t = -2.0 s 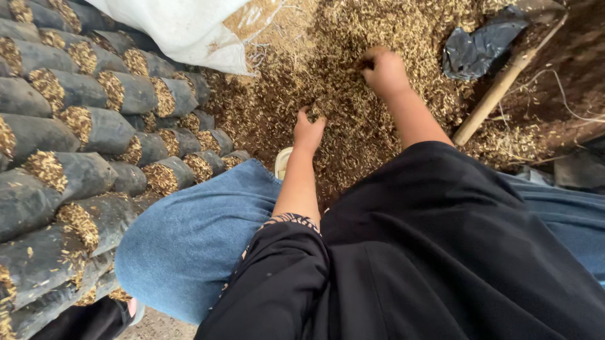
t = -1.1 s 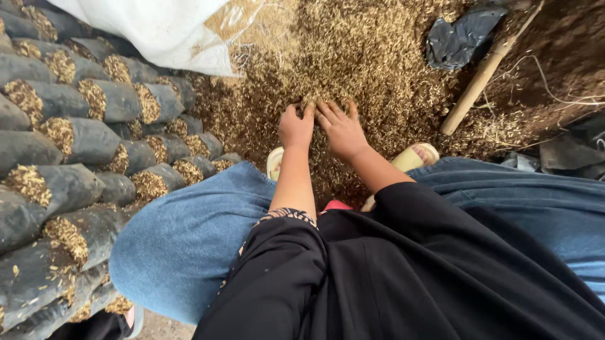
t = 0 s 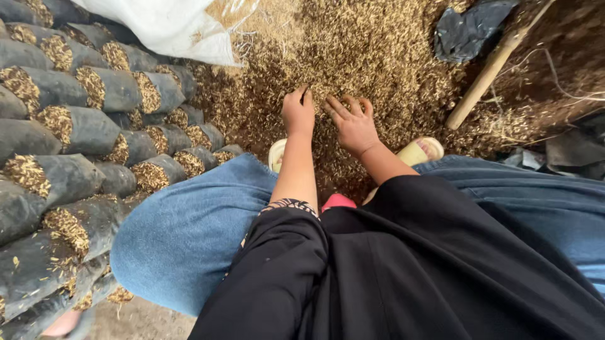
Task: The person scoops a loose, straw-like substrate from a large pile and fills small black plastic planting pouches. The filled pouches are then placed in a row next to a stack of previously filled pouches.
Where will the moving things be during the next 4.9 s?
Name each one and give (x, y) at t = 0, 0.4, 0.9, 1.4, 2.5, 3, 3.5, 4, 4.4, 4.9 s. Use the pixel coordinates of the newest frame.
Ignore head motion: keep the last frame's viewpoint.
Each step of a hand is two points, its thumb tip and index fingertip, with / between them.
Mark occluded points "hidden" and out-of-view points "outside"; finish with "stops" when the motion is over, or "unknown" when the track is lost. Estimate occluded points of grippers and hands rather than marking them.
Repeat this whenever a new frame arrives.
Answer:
black pouch filled with substrate: (320, 101) (322, 101) (269, 39) (79, 222) (216, 277) (212, 274) hidden hidden hidden hidden
black plastic planting pouch: (456, 37) (456, 37) (456, 37) (456, 37) (456, 37) (456, 37) (456, 37) (456, 37) (456, 37) (436, 39)
crumpled empty black plastic pouches: (490, 20) (490, 20) (490, 20) (490, 20) (490, 20) (490, 20) (490, 20) (490, 20) (490, 20) (462, 20)
left hand: (309, 94)/(304, 89) (310, 95)/(303, 93) (273, 0)/(283, 31) (133, 101)/(125, 85) (230, 244)/(238, 249) (238, 242)/(249, 246) (235, 222)/(247, 215) unknown
right hand: (345, 126)/(327, 105) (339, 95)/(345, 90) outside/(327, 3) (183, 41)/(194, 50) (173, 276)/(187, 250) (172, 268)/(179, 245) (161, 250)/(166, 230) unknown

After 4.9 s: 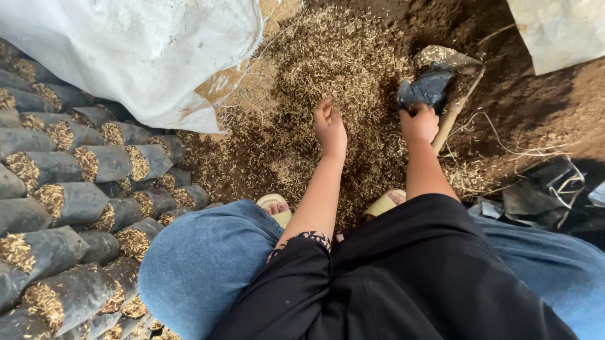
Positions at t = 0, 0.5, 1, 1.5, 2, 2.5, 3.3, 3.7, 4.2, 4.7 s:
black plastic planting pouch: (416, 93) (375, 112) (346, 132) (350, 130) (338, 126) (360, 121) (385, 121) (384, 93) (398, 92) (379, 97)
crumpled empty black plastic pouches: (436, 82) (390, 99) (406, 105) (425, 104) stops
left hand: (336, 108)/(331, 100) (356, 121)/(351, 116) (338, 125)/(338, 118) (330, 123)/(332, 115) (327, 122)/(327, 114) (335, 134)/(330, 126) (343, 125)/(341, 121) (352, 123)/(352, 118) (344, 121)/(342, 119) (354, 116)/(352, 112)
right hand: (400, 114)/(412, 112) (406, 104)/(409, 101) (427, 107)/(422, 105) (364, 129)/(359, 130) (379, 122)/(382, 123) (377, 113)/(376, 118) (394, 120)/(395, 118) (531, 137)/(535, 139) (384, 119)/(386, 106) (391, 96)/(394, 95)

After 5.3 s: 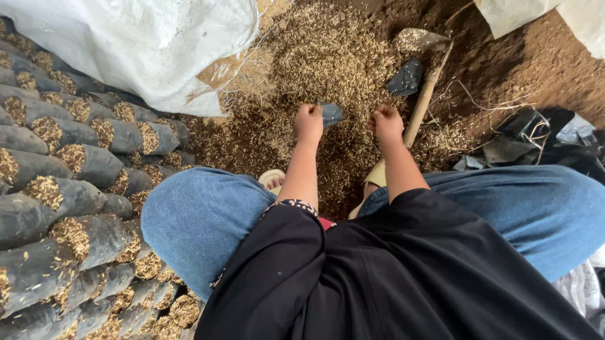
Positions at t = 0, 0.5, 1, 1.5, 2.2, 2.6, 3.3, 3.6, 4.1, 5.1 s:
black plastic planting pouch: (329, 115) (345, 114) (347, 122) (340, 108) (347, 112) (345, 118) (335, 125) (326, 136) (333, 127) (308, 114)
left hand: (321, 110)/(320, 111) (326, 111)/(325, 113) (346, 117)/(344, 119) (334, 111)/(315, 95) (332, 113)/(328, 101) (332, 110)/(330, 106) (313, 108)/(315, 120) (310, 122)/(309, 127) (317, 121)/(315, 115) (290, 103)/(290, 99)
right hand: (375, 110)/(376, 106) (361, 117)/(368, 113) (351, 106)/(357, 124) (354, 105)/(351, 109) (362, 95)/(353, 100) (359, 98)/(349, 101) (336, 149)/(324, 135) (331, 158)/(322, 143) (352, 105)/(337, 111) (339, 118)/(336, 110)

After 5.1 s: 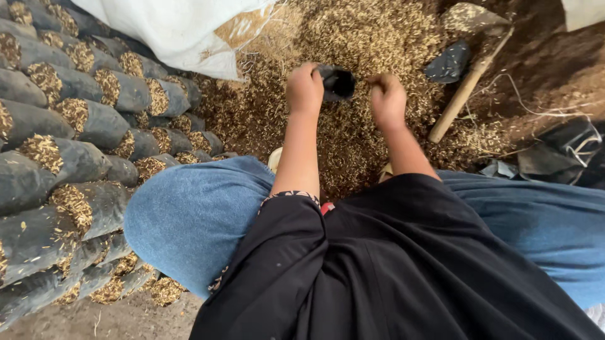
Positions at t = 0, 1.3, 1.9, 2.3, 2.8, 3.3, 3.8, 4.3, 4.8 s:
black plastic planting pouch: (336, 83) (318, 65) (321, 68) (323, 68) (333, 68) (332, 66) (336, 76) (335, 72) (331, 89)
left hand: (316, 70)/(316, 65) (286, 60)/(284, 51) (290, 68)/(289, 62) (295, 65)/(294, 59) (306, 66)/(306, 61) (305, 65)/(304, 59) (309, 72)/(309, 68) (308, 68)/(307, 62) (307, 81)/(307, 78)
right hand: (368, 91)/(365, 82) (316, 163)/(301, 149) (316, 139)/(310, 127) (370, 111)/(376, 99) (367, 119)/(401, 120) (366, 95)/(383, 67) (352, 138)/(333, 121) (327, 202)/(310, 183) (340, 123)/(333, 104)

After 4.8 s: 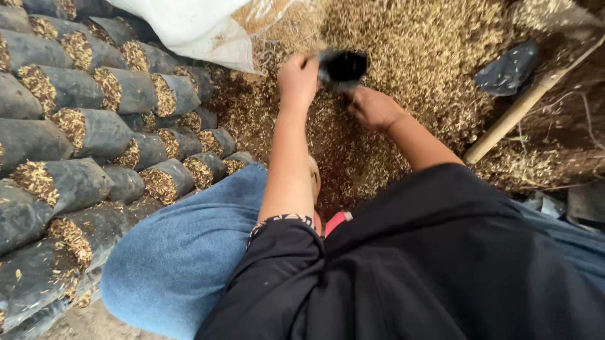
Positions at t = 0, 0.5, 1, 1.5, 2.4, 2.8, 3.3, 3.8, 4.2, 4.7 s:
black plastic planting pouch: (341, 69) (356, 94) (353, 94) (350, 92) (355, 87) (352, 87) (354, 87) (356, 87) (351, 93) (351, 91)
left hand: (315, 60)/(316, 57) (343, 77)/(339, 77) (342, 73)/(337, 71) (338, 73)/(335, 73) (338, 73)/(337, 72) (337, 72)/(336, 71) (337, 72)/(336, 70) (341, 79)/(337, 75) (337, 79)/(332, 77) (343, 77)/(340, 76)
right hand: (351, 106)/(344, 86) (378, 65)/(360, 36) (366, 55)/(367, 45) (366, 79)/(354, 67) (383, 60)/(384, 43) (358, 73)/(351, 64) (374, 59)/(354, 51) (374, 59)/(361, 48) (362, 74)/(357, 63) (363, 110)/(354, 96)

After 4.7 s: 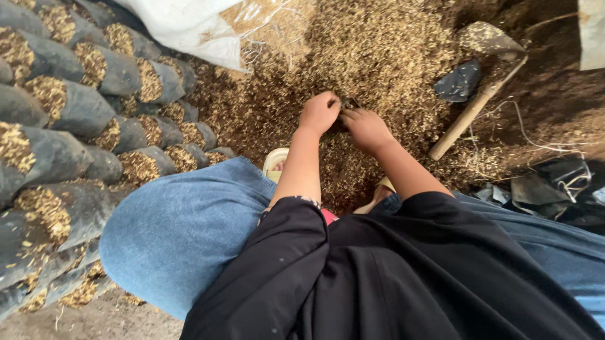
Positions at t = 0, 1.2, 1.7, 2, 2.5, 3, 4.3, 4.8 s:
black plastic planting pouch: (344, 113) (357, 127) (358, 121) (359, 126) (358, 122) (357, 122) (354, 124) (345, 122)
left hand: (338, 100)/(335, 98) (357, 131)/(349, 130) (350, 124)/(344, 120) (351, 125)/(338, 114) (347, 130)/(347, 128) (347, 122)/(347, 122) (350, 131)/(330, 114) (338, 130)/(329, 132)
right hand: (354, 133)/(346, 118) (367, 151)/(361, 135) (371, 126)/(380, 116) (376, 127)/(374, 117) (354, 155)/(354, 130) (350, 151)/(354, 126) (397, 108)/(389, 96) (354, 122)/(351, 113)

